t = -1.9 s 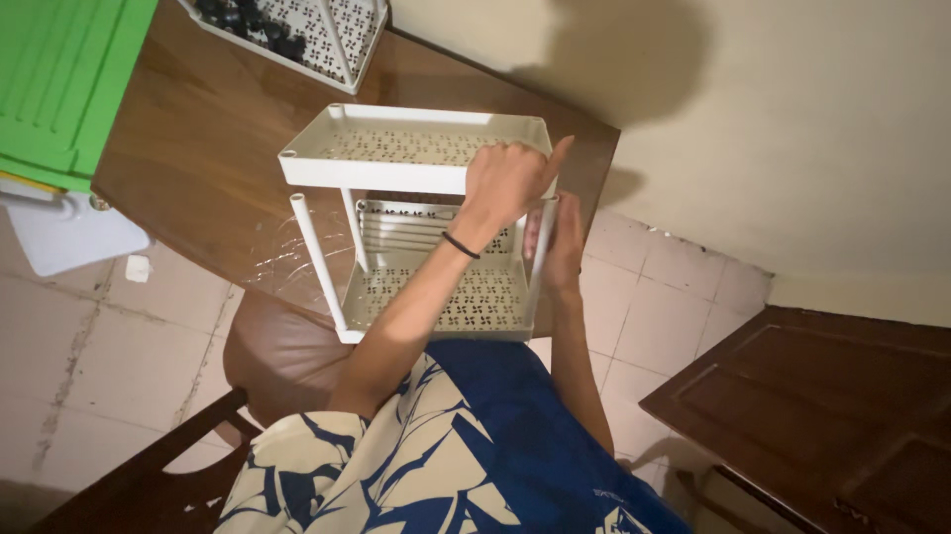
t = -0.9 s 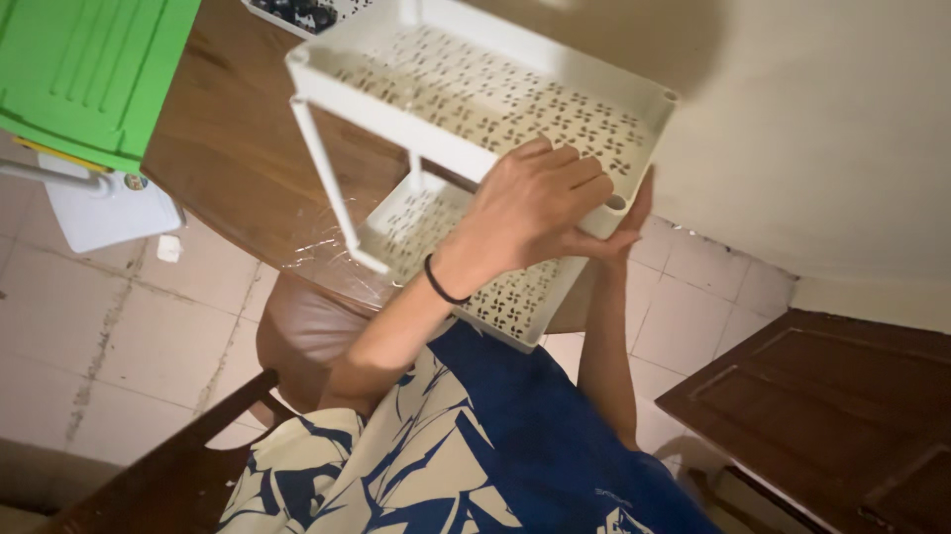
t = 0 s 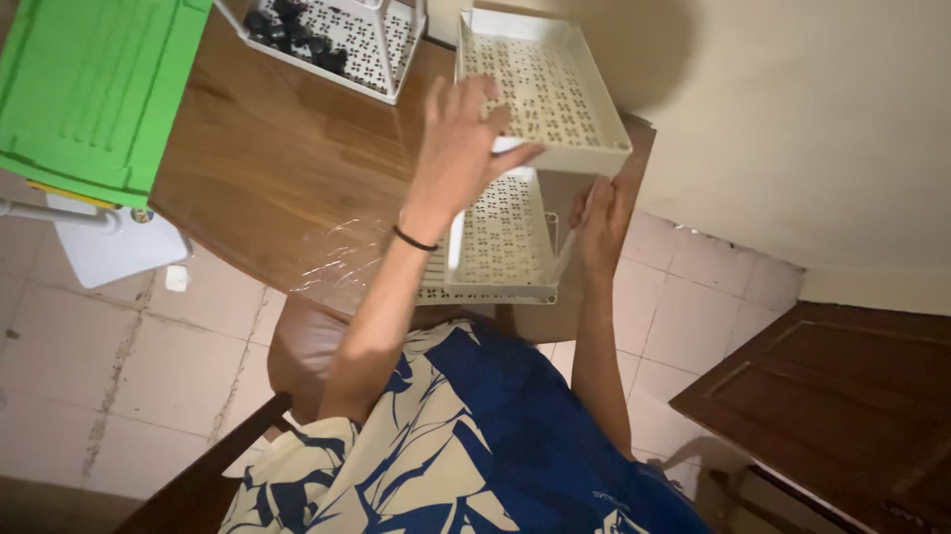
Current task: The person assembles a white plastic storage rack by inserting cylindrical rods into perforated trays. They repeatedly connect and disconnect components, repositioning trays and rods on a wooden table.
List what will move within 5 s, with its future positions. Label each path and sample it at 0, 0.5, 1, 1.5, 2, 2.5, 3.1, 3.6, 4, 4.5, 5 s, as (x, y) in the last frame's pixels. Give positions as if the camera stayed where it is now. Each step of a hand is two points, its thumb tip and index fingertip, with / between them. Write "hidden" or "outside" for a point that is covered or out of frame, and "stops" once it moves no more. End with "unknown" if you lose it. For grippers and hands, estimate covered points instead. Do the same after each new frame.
white perforated tray: (538, 92) (509, 73) (495, 73) (495, 70) (493, 67) (498, 63) (489, 50) (495, 59) (492, 59) (491, 57) (476, 87)
white plastic rod: (582, 220) (554, 221) (542, 216) (544, 214) (548, 212) (555, 207) (554, 190) (559, 196) (557, 193) (557, 194) (537, 217)
white plastic rod: (456, 237) (429, 198) (419, 206) (419, 207) (419, 205) (427, 199) (420, 176) (424, 179) (422, 177) (421, 176) (401, 206)
left hand: (543, 152)/(505, 122) (605, 125)/(581, 133) (570, 92)/(549, 133) (566, 86)/(547, 135) (564, 76)/(550, 126) (575, 59)/(559, 104) (575, 40)/(557, 83) (573, 36)/(558, 78) (573, 32)/(554, 77) (570, 29)/(554, 72) (551, 104)/(520, 139)
right hand: (604, 182)/(590, 182) (581, 166)/(566, 161) (560, 160)/(551, 164) (561, 160)/(552, 158) (566, 153)/(555, 152) (576, 136)/(561, 144) (573, 125)/(559, 130) (575, 121)/(563, 142) (572, 121)/(558, 139) (571, 116)/(554, 133) (536, 158)/(523, 158)

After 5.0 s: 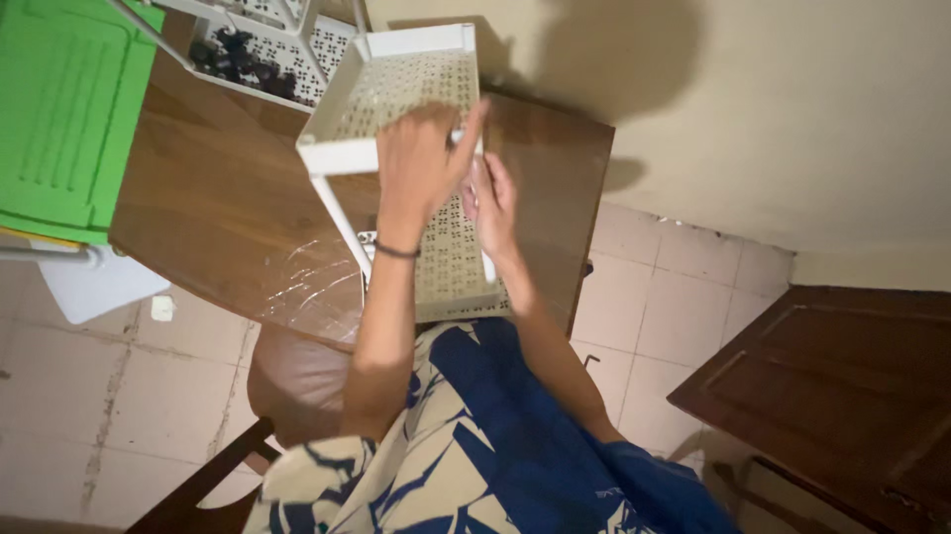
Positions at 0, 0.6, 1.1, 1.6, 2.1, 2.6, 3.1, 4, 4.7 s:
white perforated tray: (401, 98) (363, 107) (380, 110) (391, 125) (390, 136) (381, 127) (387, 140) (336, 111) (408, 139)
white perforated tray with upright rods: (450, 252) (429, 230) (460, 242) (453, 252) (450, 263) (424, 268) (434, 270) (455, 274) (445, 249)
white plastic rod: (483, 223) (409, 250) (410, 261) (458, 243) (459, 274) (451, 264) (454, 273) (474, 283) (518, 269)
white plastic rod: (340, 223) (295, 228) (310, 236) (326, 244) (322, 256) (307, 248) (329, 250) (366, 252) hidden
left hand: (478, 110)/(455, 147) (381, 180)/(362, 198) (358, 181)/(341, 198) (429, 175)/(411, 197) (388, 173)/(397, 215) (451, 214)/(421, 209) (432, 229)/(421, 227) (339, 189)/(332, 193) (425, 227)/(391, 221)
right hand: (475, 164)/(464, 165) (467, 149)/(473, 133) (508, 91)/(511, 73) (429, 219)/(419, 217) (442, 233)/(424, 219) (449, 224)/(438, 216) (447, 235)/(445, 235) (480, 235)/(472, 232) (558, 216)/(543, 240)

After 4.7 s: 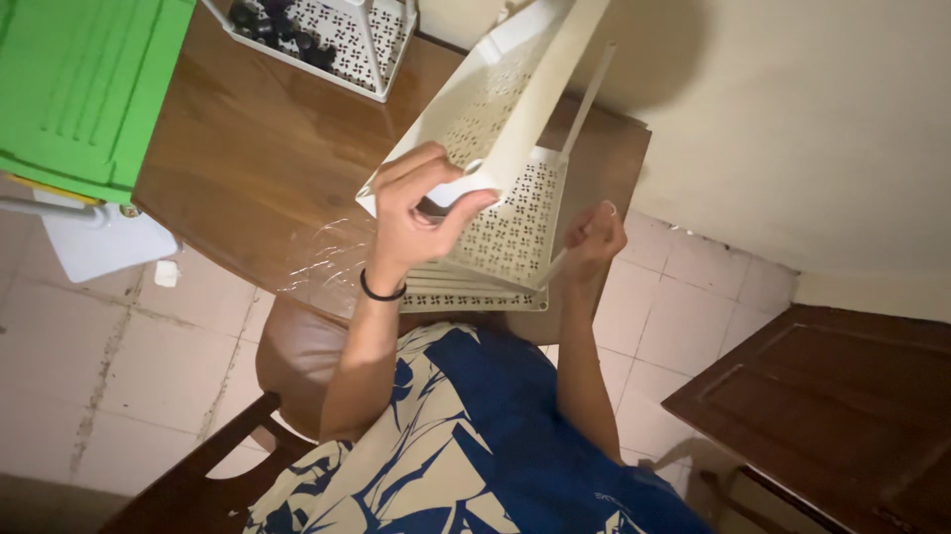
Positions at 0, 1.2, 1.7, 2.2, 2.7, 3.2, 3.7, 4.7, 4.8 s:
white perforated tray: hidden (289, 220) (323, 225) (390, 284) (408, 261) (408, 244) (534, 259) (508, 259) (507, 256)
white perforated tray with upright rods: (508, 220) (455, 108) (481, 154) stops
white tray holding loose rods: (464, 285) (464, 285) (464, 285) (464, 285) (464, 285) (464, 285) (355, 264) (289, 274) (287, 267)
white plastic rod: (574, 249) (529, 105) (538, 155) stops
white plastic rod: hidden (473, 162) (480, 177) (492, 205) stops
left hand: (493, 195)/(460, 185) (168, 310)/(189, 289) (201, 250)/(229, 264) (286, 290)/(305, 275) (349, 264)/(345, 243) (355, 250)/(353, 243) (363, 250)/(356, 239) (261, 239)/(267, 246) (264, 237)/(268, 242)
right hand: (607, 206)/(588, 229) (561, 68)/(572, 54) (598, 151)/(606, 140) (554, 223)/(515, 257) (520, 243)/(525, 220) (504, 238)/(505, 221) (626, 266)/(621, 255) (575, 262)/(602, 250) (564, 255)/(592, 240)

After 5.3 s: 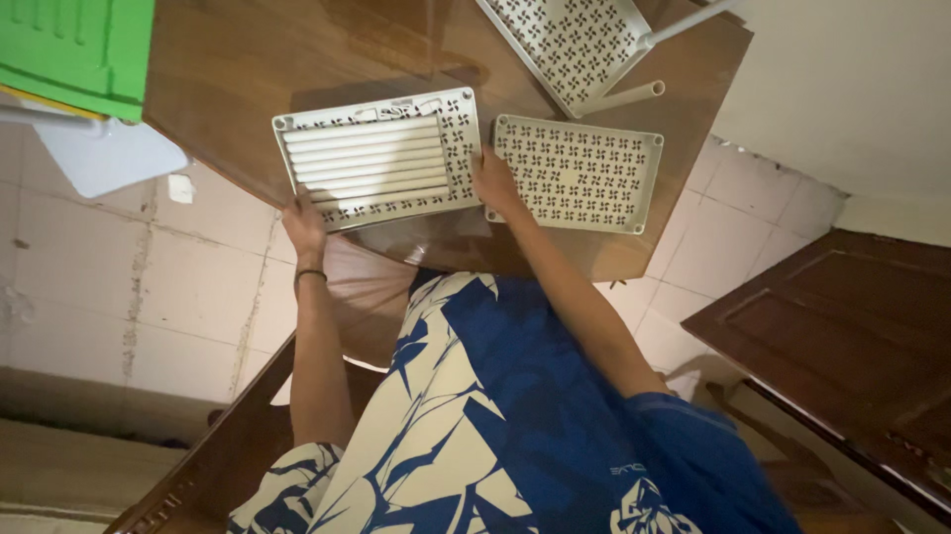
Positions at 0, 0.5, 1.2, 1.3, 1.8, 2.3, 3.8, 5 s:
white perforated tray with upright rods: (568, 37) (568, 37) (568, 37) (568, 37) (568, 37) (568, 37) (568, 37) (448, 16)
white tray holding loose rods: (380, 159) (385, 152) (379, 156) (410, 166) (537, 171) (555, 174) (467, 167) (411, 144)
white plastic rod: (688, 21) (688, 21) (688, 21) (688, 21) (688, 21) (688, 21) (688, 21) outside
white plastic rod: (621, 98) (621, 98) (621, 98) (621, 98) (621, 98) (621, 98) (621, 98) (562, 53)
left hand: (300, 178)/(310, 187) (306, 190)/(312, 191) (302, 207)/(308, 207) (326, 208)/(330, 219) (431, 195)/(427, 189) (449, 193)/(442, 180) (359, 189)/(367, 186) (398, 86)/(355, 41)
right hand: (471, 152)/(473, 149) (473, 150)/(470, 141) (491, 151)/(482, 136) (511, 160)/(503, 151) (609, 170)/(602, 162) (616, 159)/(609, 150) (542, 179)/(539, 174) (582, 81)/(592, 62)

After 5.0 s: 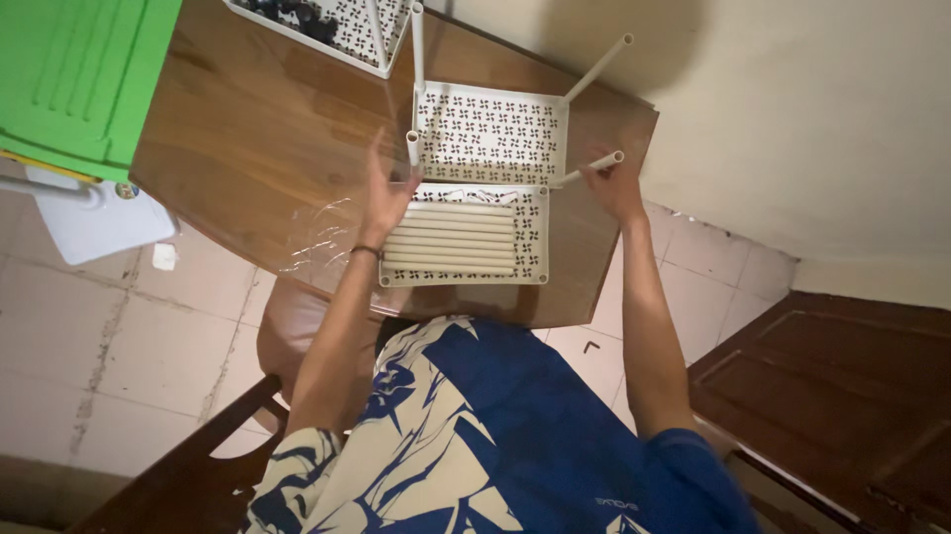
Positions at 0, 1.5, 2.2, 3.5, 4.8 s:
white perforated tray with upright rods: (490, 136) (467, 110) (398, 192) (451, 220) (401, 188)
white plastic rod: (597, 68) (601, 188) (518, 266) (557, 270) (526, 264)
white plastic rod: (587, 169) (552, 222) (499, 266) (542, 281) (493, 255)
left hand: (421, 171)/(384, 133) (378, 292)/(357, 235) (362, 324)/(337, 284) (548, 163)/(530, 157) (530, 174)/(512, 166)
right hand: (583, 167)/(592, 151) (550, 240)/(545, 207) (500, 247)/(507, 235) (559, 243)/(551, 274) (547, 261)/(535, 279)

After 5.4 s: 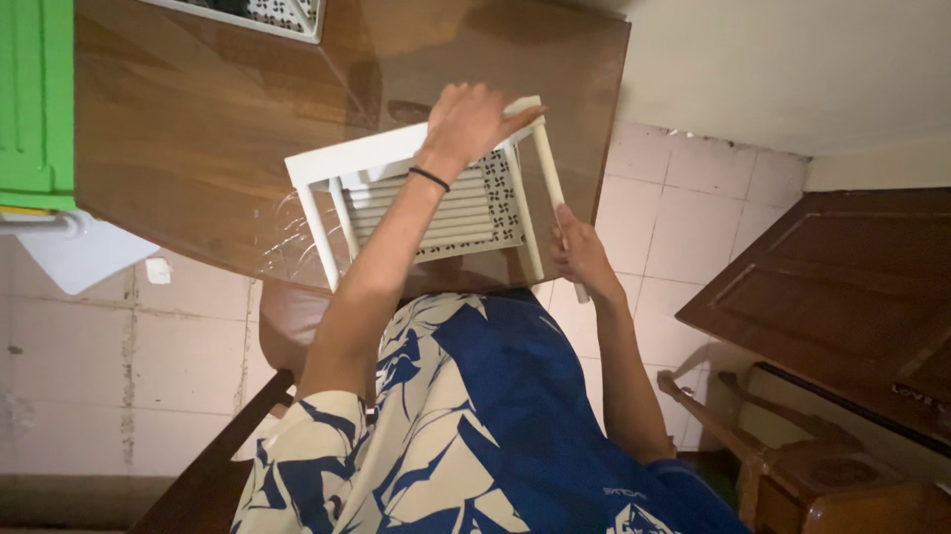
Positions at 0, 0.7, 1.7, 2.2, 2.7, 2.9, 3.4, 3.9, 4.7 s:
white perforated tray with upright rods: (409, 148) (416, 160) (433, 153) (430, 152) (515, 76) (499, 106) (464, 83) (458, 89) (455, 88)
white plastic rod: (560, 211) (492, 236) hidden hidden hidden hidden hidden hidden hidden
white plastic rod: (525, 212) (525, 203) (538, 196) (544, 220) (638, 193) (613, 205) (568, 197) (567, 195) (564, 175)
left hand: (541, 114)/(502, 119) (548, 118)/(529, 103) (555, 131)/(553, 90) (564, 133)/(549, 97) unknown
right hand: (562, 207)/(559, 242) (518, 264)/(524, 249) (533, 216)/(537, 209) (560, 233)/(543, 250) (654, 218)/(619, 223) (624, 228)/(595, 230) (582, 219)/(552, 225) (582, 204)/(568, 233) (574, 208)/(561, 231)

